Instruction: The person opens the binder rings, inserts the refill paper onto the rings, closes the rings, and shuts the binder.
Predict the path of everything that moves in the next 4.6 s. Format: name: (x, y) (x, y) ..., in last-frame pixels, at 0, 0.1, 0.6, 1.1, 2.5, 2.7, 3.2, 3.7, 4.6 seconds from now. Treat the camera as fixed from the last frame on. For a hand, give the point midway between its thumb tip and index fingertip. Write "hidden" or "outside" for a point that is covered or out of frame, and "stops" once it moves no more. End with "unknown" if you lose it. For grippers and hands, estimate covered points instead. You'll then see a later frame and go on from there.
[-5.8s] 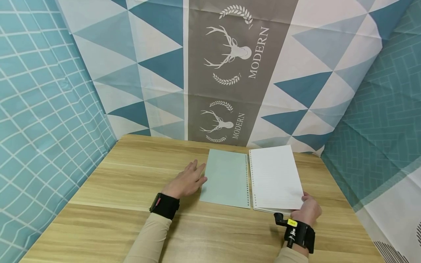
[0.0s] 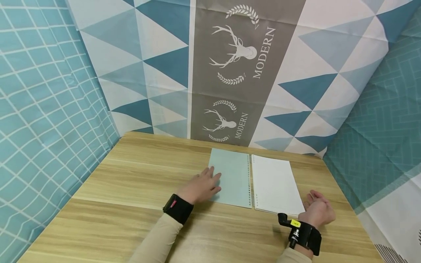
left hand: (218, 183) (225, 186) (245, 211) (243, 210) (247, 203) (248, 203) (248, 204) (247, 203) (246, 200)
right hand: (316, 198) (318, 194) (299, 166) (254, 193) (258, 211) (258, 210) (258, 210) (257, 209) (254, 202)

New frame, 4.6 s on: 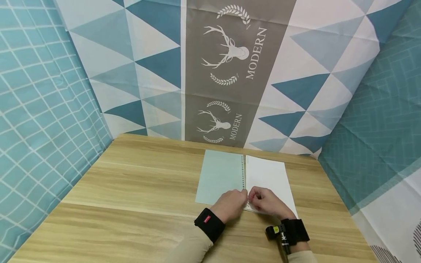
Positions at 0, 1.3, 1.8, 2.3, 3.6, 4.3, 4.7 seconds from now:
left hand: (239, 202) (239, 204) (238, 207) (241, 209) (240, 215) (239, 218) (240, 214)

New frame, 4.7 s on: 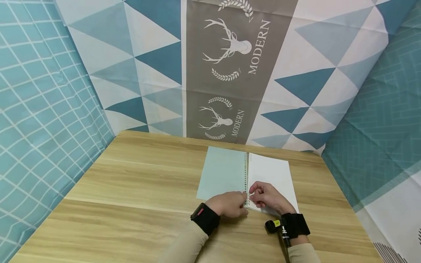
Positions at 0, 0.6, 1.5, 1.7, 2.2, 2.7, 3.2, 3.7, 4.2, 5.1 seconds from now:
left hand: (242, 212) (243, 208) (241, 211) (240, 208) (245, 171) (242, 171) (243, 168) stops
right hand: (247, 198) (247, 197) (247, 197) (247, 197) (248, 166) (247, 167) (246, 166) (246, 166) (246, 165) (246, 162)

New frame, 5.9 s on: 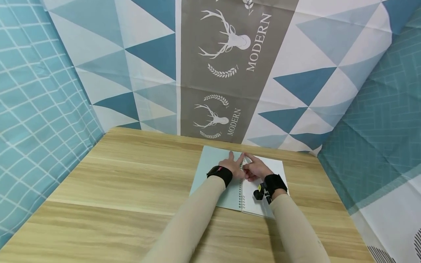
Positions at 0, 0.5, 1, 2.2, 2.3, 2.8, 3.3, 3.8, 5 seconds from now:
left hand: (241, 164) (240, 162) (240, 164) (239, 199) (239, 198) (239, 197) (239, 195) (239, 195) (235, 188)
right hand: (241, 161) (241, 159) (239, 161) (240, 193) (239, 193) (240, 192) (240, 192) (239, 192) (245, 183)

